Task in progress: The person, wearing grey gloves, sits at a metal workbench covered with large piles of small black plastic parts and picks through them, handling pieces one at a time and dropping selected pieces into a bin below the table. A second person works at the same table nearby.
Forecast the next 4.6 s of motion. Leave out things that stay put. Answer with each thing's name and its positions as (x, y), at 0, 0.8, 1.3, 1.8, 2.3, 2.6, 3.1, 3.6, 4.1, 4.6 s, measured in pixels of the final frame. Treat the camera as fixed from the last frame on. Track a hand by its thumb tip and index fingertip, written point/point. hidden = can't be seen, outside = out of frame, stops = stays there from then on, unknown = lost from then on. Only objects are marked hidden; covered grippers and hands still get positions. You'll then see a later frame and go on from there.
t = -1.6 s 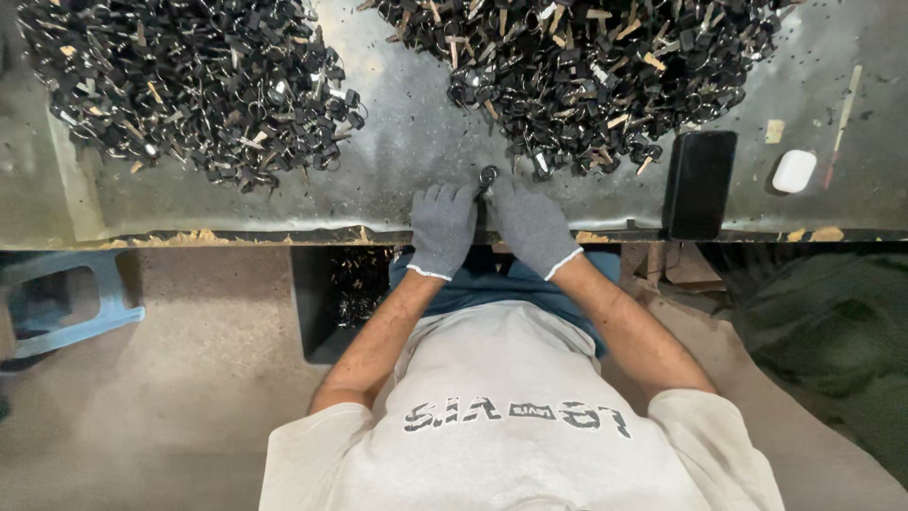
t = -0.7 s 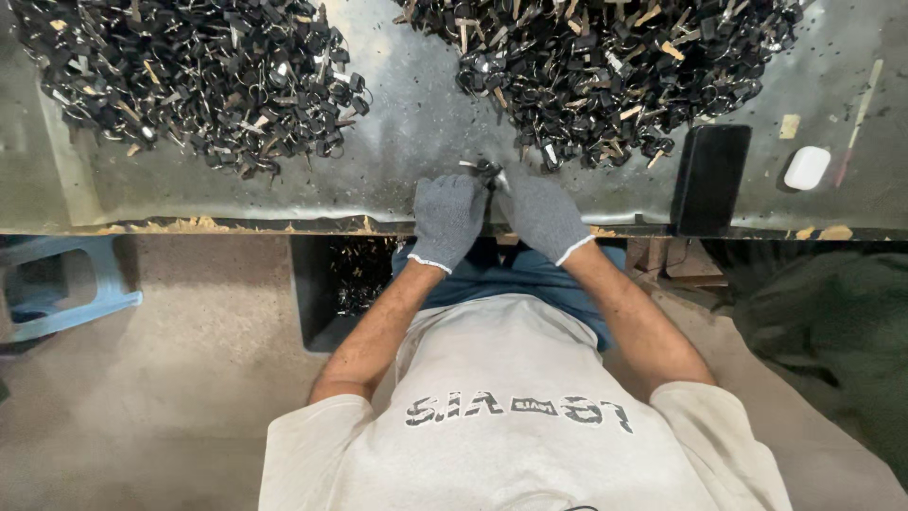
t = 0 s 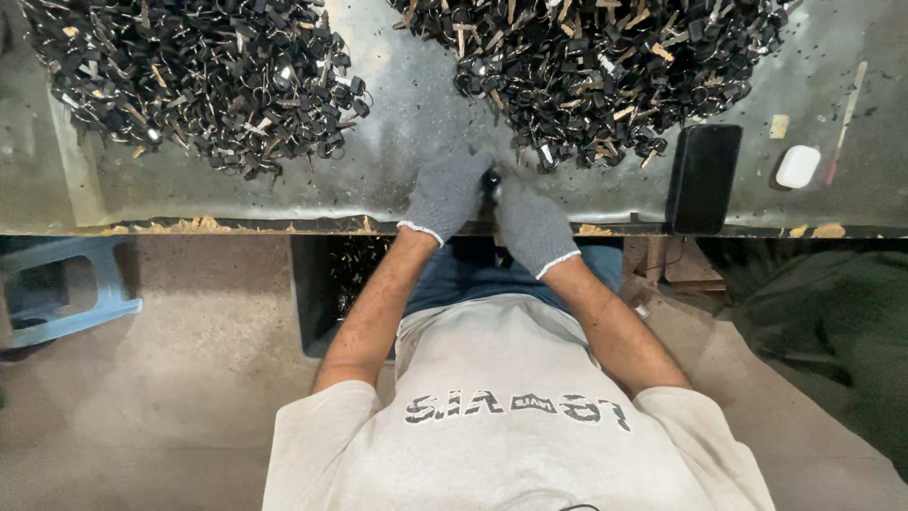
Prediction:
black-headed keys on ring: (490, 180) (486, 165) (487, 161) (481, 164) hidden hidden hidden hidden hidden hidden
black-headed keys on ring: hidden hidden hidden hidden (495, 166) (489, 161) (489, 181) (488, 180) (487, 169) (391, 146)
left hand: (481, 177)/(491, 155) (475, 190)/(480, 171) (479, 188)/(476, 162) (477, 191)/(479, 169) (468, 192)/(482, 173) (472, 186)/(462, 158) (475, 205)/(470, 200) (478, 201)/(468, 197) (468, 201)/(470, 189) (405, 145)/(397, 146)
right hand: (502, 210)/(514, 191) (499, 195)/(501, 182) (499, 205)/(509, 179) (500, 191)/(509, 158) (488, 204)/(494, 182) (496, 178)/(514, 160) (499, 210)/(504, 194) (500, 208)/(507, 180) (496, 200)/(504, 180) (490, 204)/(501, 167)

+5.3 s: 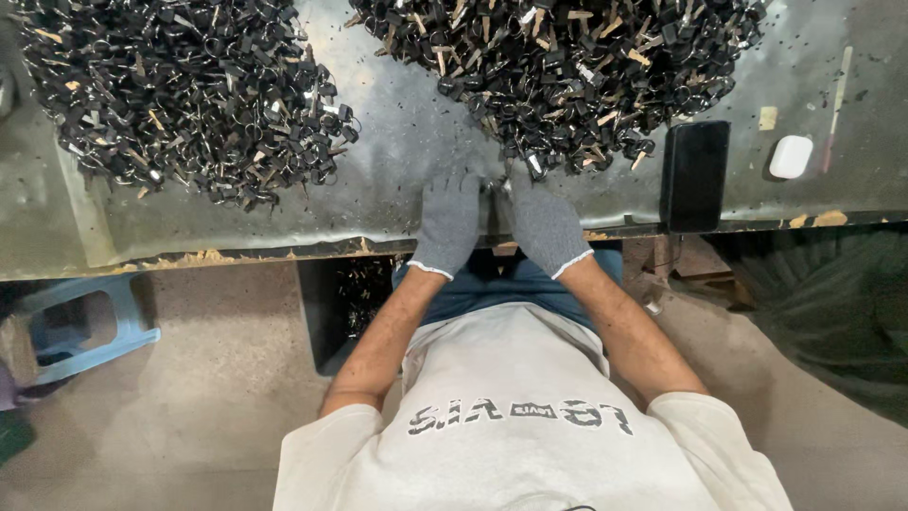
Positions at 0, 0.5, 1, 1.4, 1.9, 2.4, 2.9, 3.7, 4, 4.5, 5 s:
black-headed keys on ring: (495, 185) (474, 181) (480, 180) hidden hidden hidden hidden hidden hidden hidden hidden
left hand: (477, 199)/(478, 177) (468, 201)/(470, 188) (470, 202)/(473, 191) (468, 200)/(453, 165) (469, 201)/(469, 188) (476, 208)/(470, 208) (462, 199)/(458, 176) (469, 195)/(473, 172) (472, 195)/(473, 178) (473, 196)/(469, 164) (471, 197)/(474, 186)
right hand: (507, 209)/(520, 167) (488, 205)/(491, 173) (494, 205)/(498, 187) (493, 205)/(496, 175) (496, 198)/(504, 165) (489, 215)/(500, 200) (486, 221)/(487, 180) (498, 205)/(503, 190) (491, 193)/(493, 177) (497, 186)/(511, 171) (496, 197)/(502, 180)

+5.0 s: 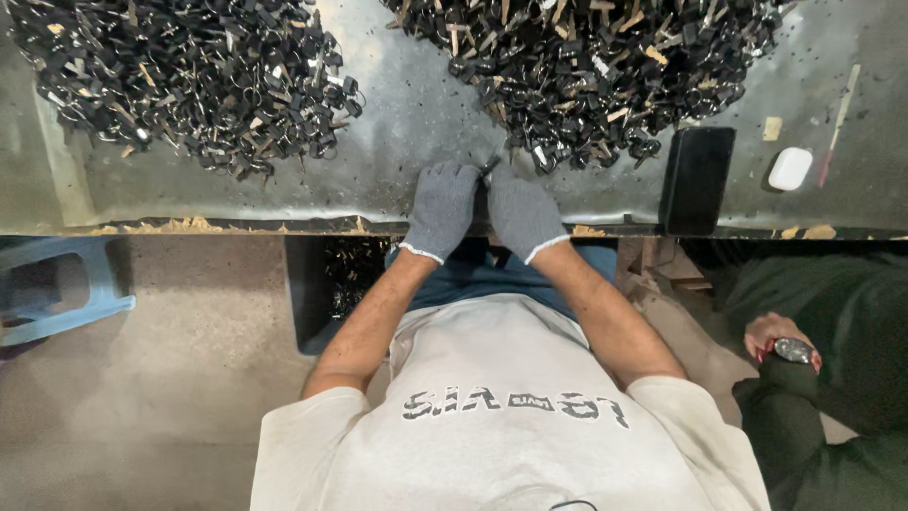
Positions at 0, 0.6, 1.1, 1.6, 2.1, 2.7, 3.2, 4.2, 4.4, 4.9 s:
black-headed keys on ring: hidden (491, 148) (488, 169) (487, 179) (473, 169) hidden hidden hidden hidden hidden
left hand: (471, 183)/(475, 172) (469, 185)/(477, 161) (466, 185)/(466, 171) (470, 197)/(482, 174) (456, 179)/(455, 160) (497, 184)/(495, 158) (474, 185)/(475, 171) (473, 186)/(479, 165) (474, 184)/(479, 171) (470, 181)/(479, 163)
right hand: (496, 185)/(503, 168) (482, 190)/(491, 171) (502, 201)/(510, 180) (482, 223)/(484, 203) (500, 197)/(511, 171) (500, 225)/(507, 191) (493, 192)/(505, 181) (498, 193)/(501, 177) (498, 195)/(504, 185) (498, 218)/(500, 179)

